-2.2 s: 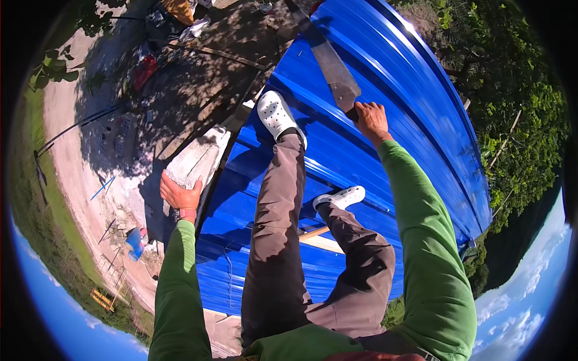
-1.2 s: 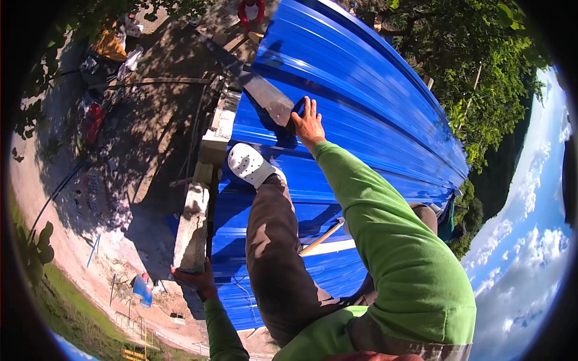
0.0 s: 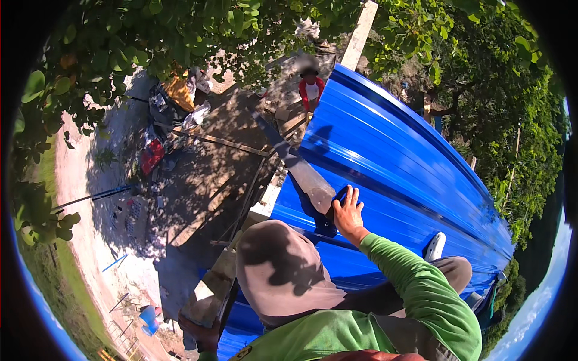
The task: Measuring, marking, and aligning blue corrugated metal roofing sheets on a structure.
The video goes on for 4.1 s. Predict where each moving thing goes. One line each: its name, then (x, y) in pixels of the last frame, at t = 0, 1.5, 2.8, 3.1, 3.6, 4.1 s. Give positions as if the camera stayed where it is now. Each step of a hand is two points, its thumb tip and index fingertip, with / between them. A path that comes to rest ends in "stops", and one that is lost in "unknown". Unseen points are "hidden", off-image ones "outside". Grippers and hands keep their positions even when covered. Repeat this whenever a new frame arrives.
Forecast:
hand saw: (309, 179) (303, 181) (303, 181) (297, 180) (416, 120) (516, 194)
blue corrugated roofing sheet: (397, 149) (397, 149) (397, 149) (397, 149) (397, 149) (409, 152)
left hand: (216, 319)/(179, 313) (206, 319)/(171, 306) (205, 324)/(169, 310) (202, 321)/(166, 307) (176, 317)/(162, 300) (371, 112)/(372, 89)

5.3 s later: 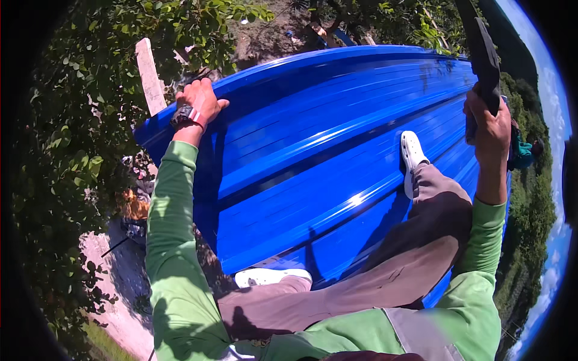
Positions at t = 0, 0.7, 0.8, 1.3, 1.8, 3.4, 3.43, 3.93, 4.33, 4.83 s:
hand saw: (483, 54) hidden hidden hidden hidden hidden hidden hidden hidden (436, 208)
blue corrugated roofing sheet: (316, 108) (302, 131) (291, 144) (303, 162) (299, 159) (253, 132) (251, 132) (277, 121) (319, 150) (418, 121)
left hand: (229, 101)/(210, 86) (259, 121)/(250, 119) (259, 129)/(256, 130) (277, 150)/(270, 149) (273, 139)/(266, 144) outside outside outside (125, 301)/(116, 297) (194, 151)/(180, 116)
right hand: (472, 99)/(473, 103) (415, 130)/(420, 132) (396, 118)/(401, 119) (417, 121)/(421, 119) (460, 119)/(464, 115) (247, 143)/(244, 140) (246, 145)/(243, 142) (260, 117)/(261, 113) (294, 103)/(293, 101) (241, 108)/(240, 106)

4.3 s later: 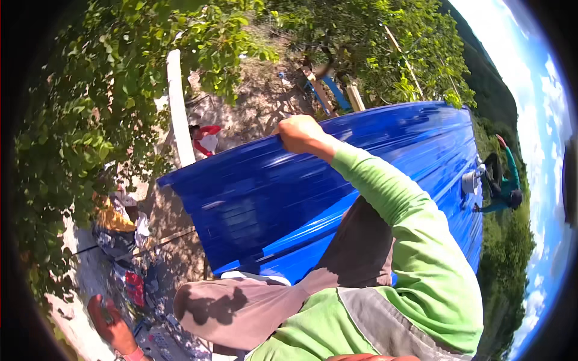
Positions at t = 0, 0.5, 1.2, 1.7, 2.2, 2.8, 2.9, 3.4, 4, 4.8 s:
blue corrugated roofing sheet: (312, 176) (355, 146) (362, 139) (316, 193) (310, 181) (327, 199) (330, 201) (307, 214) (299, 167) (328, 127)
left hand: (107, 308)/(98, 302) (197, 169)/(191, 134) (190, 167)/(191, 157) (224, 183)/(216, 182) (228, 177)/(218, 176) (217, 191)/(207, 191) (217, 196)/(205, 196) (244, 201)/(228, 195) outside (282, 355)/outside
right hand: (287, 139)/(286, 138) (241, 138)/(239, 136) (244, 137)/(242, 134) (270, 162)/(268, 141) (400, 281)/(410, 227) (357, 147)/(371, 140) (346, 141)/(357, 133) (317, 198)/(307, 138) (328, 146)/(324, 132) (341, 106)/(344, 98)

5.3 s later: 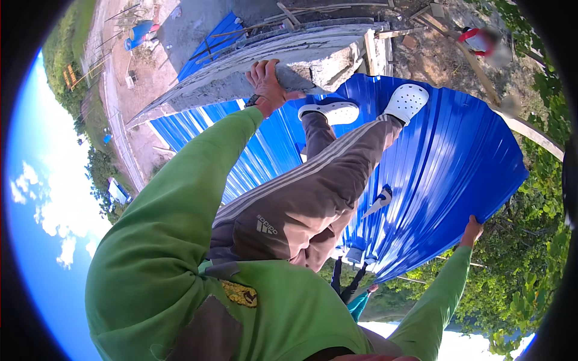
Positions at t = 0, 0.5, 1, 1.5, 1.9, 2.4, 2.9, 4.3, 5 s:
left hand: (308, 98)/(281, 59) (319, 98)/(290, 59) (344, 100)/(319, 59) (371, 94)/(343, 49) (213, 74)/(204, 69) (215, 82)/(213, 80) (217, 82)/(215, 81) (206, 119)/(209, 115) (210, 181)/(212, 174)
right hand: (472, 216)/(475, 220) (483, 175)/(495, 181) (363, 54)/(373, 51) (420, 57)/(427, 56) (449, 54)/(450, 56) (288, 56)/(304, 53) (292, 52)/(309, 51) (227, 85)/(231, 70) (221, 146)/(218, 145)

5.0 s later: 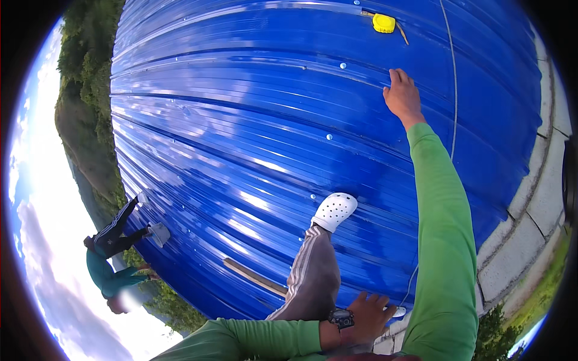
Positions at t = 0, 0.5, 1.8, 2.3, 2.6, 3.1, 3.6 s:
yellow tape measure: (384, 23) (372, 28) (406, 269) (317, 38) (350, 68) (376, 347) (375, 354)
left hand: (379, 329)/(385, 310) (386, 318)/(395, 306) (411, 221)/(408, 216) (356, 27)/(341, 25) (391, 56)/(372, 46) (395, 307)/(397, 297) (377, 320)/(385, 311)
right hand: (386, 89)/(391, 74) (368, 40)/(385, 21) (390, 338)/(396, 332) outside outside (226, 349)/(226, 344) (185, 298)/(184, 291)

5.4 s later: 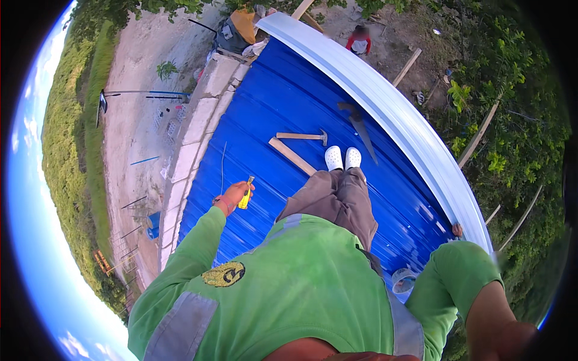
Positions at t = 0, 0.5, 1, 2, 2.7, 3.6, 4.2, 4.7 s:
blue corrugated roofing sheet: (393, 108) (393, 108) (393, 108) (393, 108) (393, 108) (393, 108) (403, 92) (388, 98)
yellow tape measure: (245, 199) (270, 223) (259, 198) (264, 204) (265, 201) (271, 196) (272, 179) (316, 105)
left hand: (249, 188)/(254, 190) (266, 208)/(271, 211) (257, 190)/(262, 191) (266, 191)/(271, 193) (266, 188)/(272, 190) (270, 184)/(274, 185) (272, 167)/(276, 168) (314, 94)/(318, 95)

